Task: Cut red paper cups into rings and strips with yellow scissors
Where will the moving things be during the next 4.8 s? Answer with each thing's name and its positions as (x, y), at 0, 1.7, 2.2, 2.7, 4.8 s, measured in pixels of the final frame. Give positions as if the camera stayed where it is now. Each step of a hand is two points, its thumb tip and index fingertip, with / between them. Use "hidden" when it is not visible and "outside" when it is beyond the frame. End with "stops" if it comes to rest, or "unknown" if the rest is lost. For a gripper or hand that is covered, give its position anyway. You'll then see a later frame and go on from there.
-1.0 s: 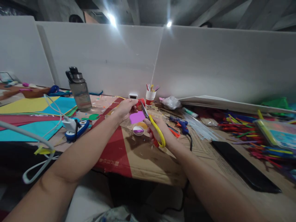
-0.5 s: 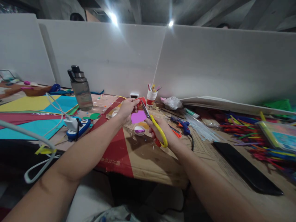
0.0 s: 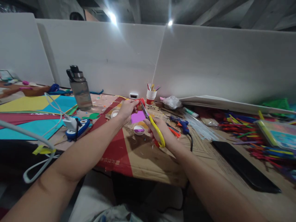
left hand: (138, 101)/(137, 104) (138, 98)/(136, 102) (139, 99)/(139, 103) (137, 97)/(134, 101) (142, 93)/(139, 99)

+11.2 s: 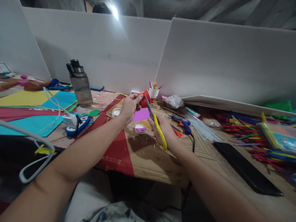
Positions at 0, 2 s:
red paper cup strip: (145, 98) (144, 106)
left hand: (144, 94)/(140, 99) (143, 100)/(140, 105)

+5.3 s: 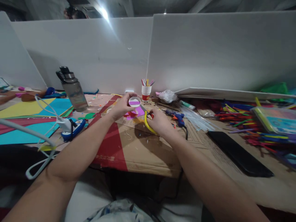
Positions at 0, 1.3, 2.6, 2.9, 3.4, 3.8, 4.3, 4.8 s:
yellow and red handled scissors: (148, 120) (140, 133) (140, 133) (137, 133) (140, 121) (145, 113) stops
paper cup bottom with white inside: hidden (139, 113) (130, 101) (124, 97) (111, 85) (122, 95) (130, 101) (131, 103)
right hand: (147, 118)/(148, 115) (152, 116)/(150, 115) (155, 105)/(155, 106) (143, 136)/(140, 131) (142, 126)/(137, 118) (144, 119)/(144, 106) (143, 116)/(146, 108) (143, 116)/(145, 109)

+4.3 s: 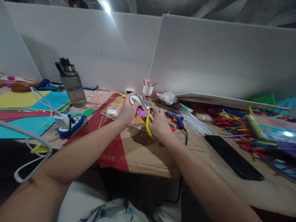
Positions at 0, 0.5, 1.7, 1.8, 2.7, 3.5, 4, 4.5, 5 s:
left hand: (141, 103)/(138, 93) (142, 106)/(140, 97) (144, 103)/(141, 99) (143, 104)/(140, 100) (139, 93)/(141, 95) (134, 87)/(138, 97) (135, 88)/(140, 99) (132, 86)/(140, 98) (137, 89)/(143, 99)

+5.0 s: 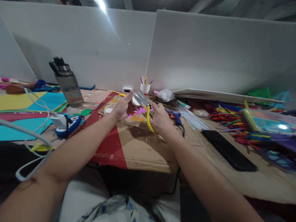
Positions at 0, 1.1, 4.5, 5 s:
yellow and red handled scissors: (148, 110) (148, 110) (150, 134) (150, 134)
left hand: (132, 87)/(139, 97) (130, 86)/(139, 95) (131, 89)/(132, 97) (131, 90)/(132, 97)
right hand: (143, 111)/(146, 104) (143, 111)/(147, 105) (231, 146)/(230, 147) (233, 154)/(229, 146)

